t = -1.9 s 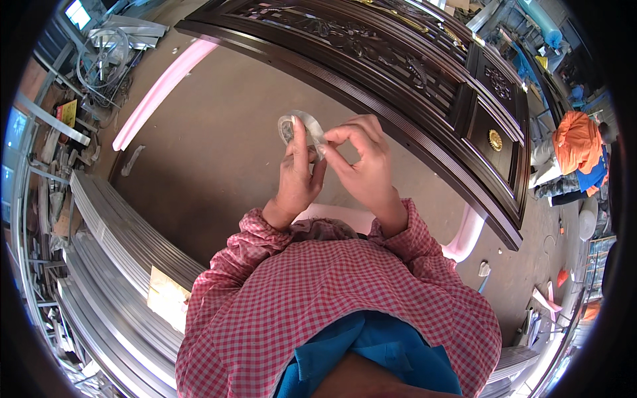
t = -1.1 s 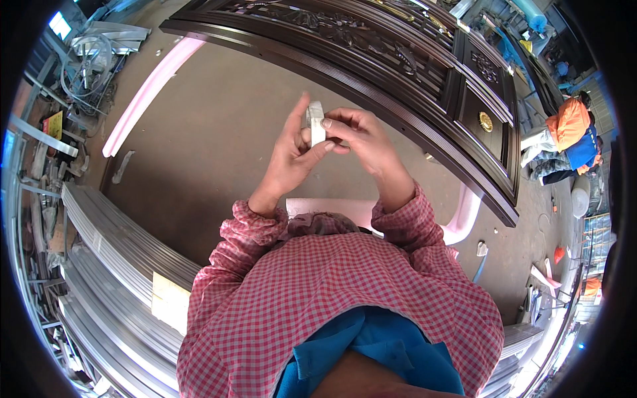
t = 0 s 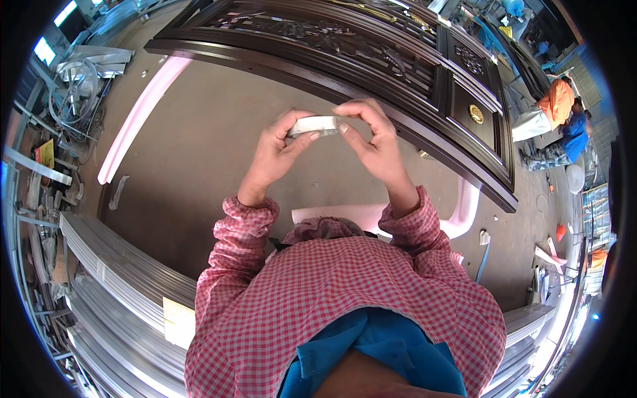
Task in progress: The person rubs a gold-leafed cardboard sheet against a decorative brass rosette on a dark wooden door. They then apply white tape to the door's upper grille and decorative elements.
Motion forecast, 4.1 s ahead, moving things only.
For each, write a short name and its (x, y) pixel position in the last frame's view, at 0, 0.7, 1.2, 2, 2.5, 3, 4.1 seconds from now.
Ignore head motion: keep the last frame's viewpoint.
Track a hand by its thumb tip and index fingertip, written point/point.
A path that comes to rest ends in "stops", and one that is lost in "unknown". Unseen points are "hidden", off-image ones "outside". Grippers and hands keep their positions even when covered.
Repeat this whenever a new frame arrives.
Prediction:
roll of white masking tape: (314, 125) (305, 125) (307, 127) (309, 135) (309, 139) (306, 140) (300, 137)
left hand: (314, 136)/(315, 121) (312, 134)/(311, 120) (311, 135)/(310, 123) (313, 146)/(311, 129) (313, 151)/(309, 133) (307, 156)/(304, 137) (300, 144)/(300, 130)
right hand: (341, 128)/(337, 115) (330, 130)/(335, 121) (328, 134)/(332, 128) (329, 141)/(333, 134) (328, 146)/(333, 137) (339, 138)/(342, 130) (328, 136)/(332, 130)

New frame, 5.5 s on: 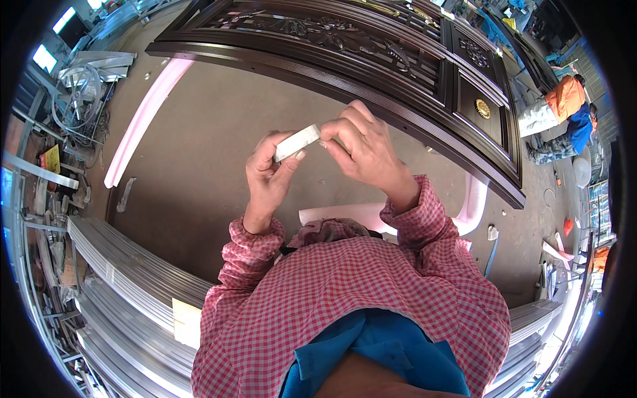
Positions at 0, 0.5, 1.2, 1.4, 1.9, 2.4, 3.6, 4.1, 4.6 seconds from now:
roll of white masking tape: (297, 142) (295, 143) (289, 148) (283, 155) (280, 153) (283, 152) (203, 69) (182, 47) (180, 21)
left hand: (303, 153)/(298, 137) (300, 153)/(295, 138) (295, 161)/(289, 145) (287, 161)/(285, 152) (282, 161)/(278, 150) (282, 158)/(280, 150) (204, 76)/(206, 75) (185, 50)/(187, 50) (174, 24)/(178, 25)
right hand: (326, 140)/(331, 135) (325, 139)/(331, 135) (320, 146)/(324, 140) (314, 151)/(320, 146) (310, 150)/(316, 146) (311, 153)/(319, 149) (222, 69)/(223, 64) (197, 45)/(197, 40) (195, 16)/(196, 14)

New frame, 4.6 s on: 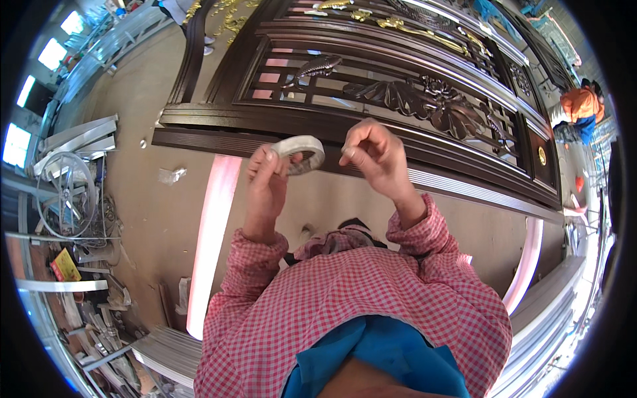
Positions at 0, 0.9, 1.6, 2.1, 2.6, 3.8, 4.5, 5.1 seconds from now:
roll of white masking tape: (298, 155) (189, 135) (215, 104) (202, 112) stops
left hand: (273, 156)/(282, 157) (199, 133)/(194, 134) (217, 92)/(209, 87) (232, 58)/(225, 53) (252, 41)/(247, 39) (236, 38)/(248, 40) unknown
right hand: (344, 150)/(347, 146) (341, 138)/(347, 142) outside outside outside (329, 25)/(333, 22) (329, 26)/(334, 23) (334, 23)/(338, 26)

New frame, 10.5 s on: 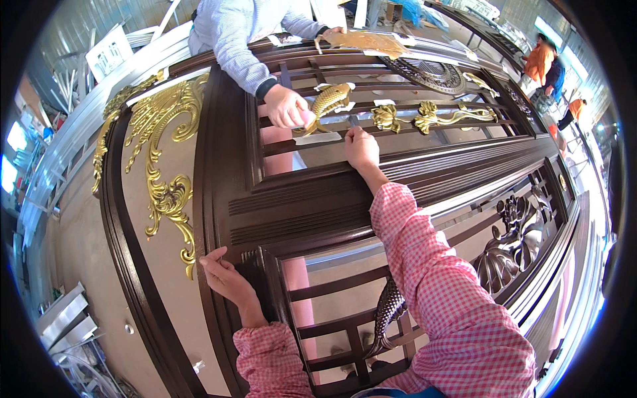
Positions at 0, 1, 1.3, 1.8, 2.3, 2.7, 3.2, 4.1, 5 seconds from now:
right hand: (348, 136)/(350, 137) (343, 136)/(345, 136) (345, 131)/(343, 128) (341, 103)/(334, 90) (337, 99)/(329, 92) (338, 99)/(331, 90) (344, 120)/(345, 104) (347, 123)/(349, 115) (341, 128)/(342, 124)

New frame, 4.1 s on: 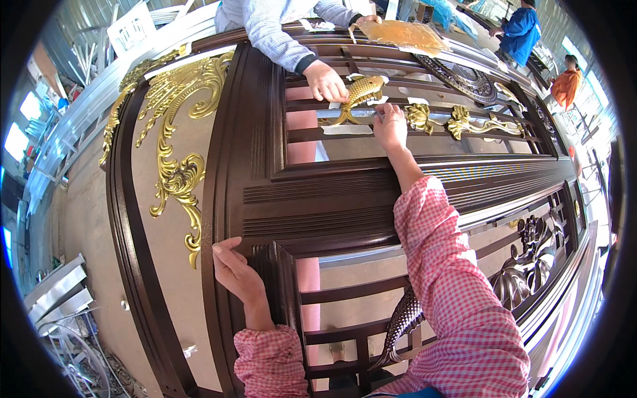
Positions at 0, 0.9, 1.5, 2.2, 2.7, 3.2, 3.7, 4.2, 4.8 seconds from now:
left hand: (216, 245)/(238, 241) (210, 247)/(234, 243) (197, 249)/(218, 246) (202, 249)/(224, 245) (207, 249)/(230, 247) (209, 249)/(231, 245) (209, 248)/(232, 245) (210, 248)/(232, 244) (217, 244)/(238, 240)
right hand: (376, 117)/(380, 109) (371, 122)/(371, 117) (358, 124)/(357, 118) (364, 121)/(362, 121) (370, 126)/(366, 125) (374, 132)/(371, 129) (372, 130)/(369, 131) (372, 131)/(369, 130) (369, 116)/(364, 112)

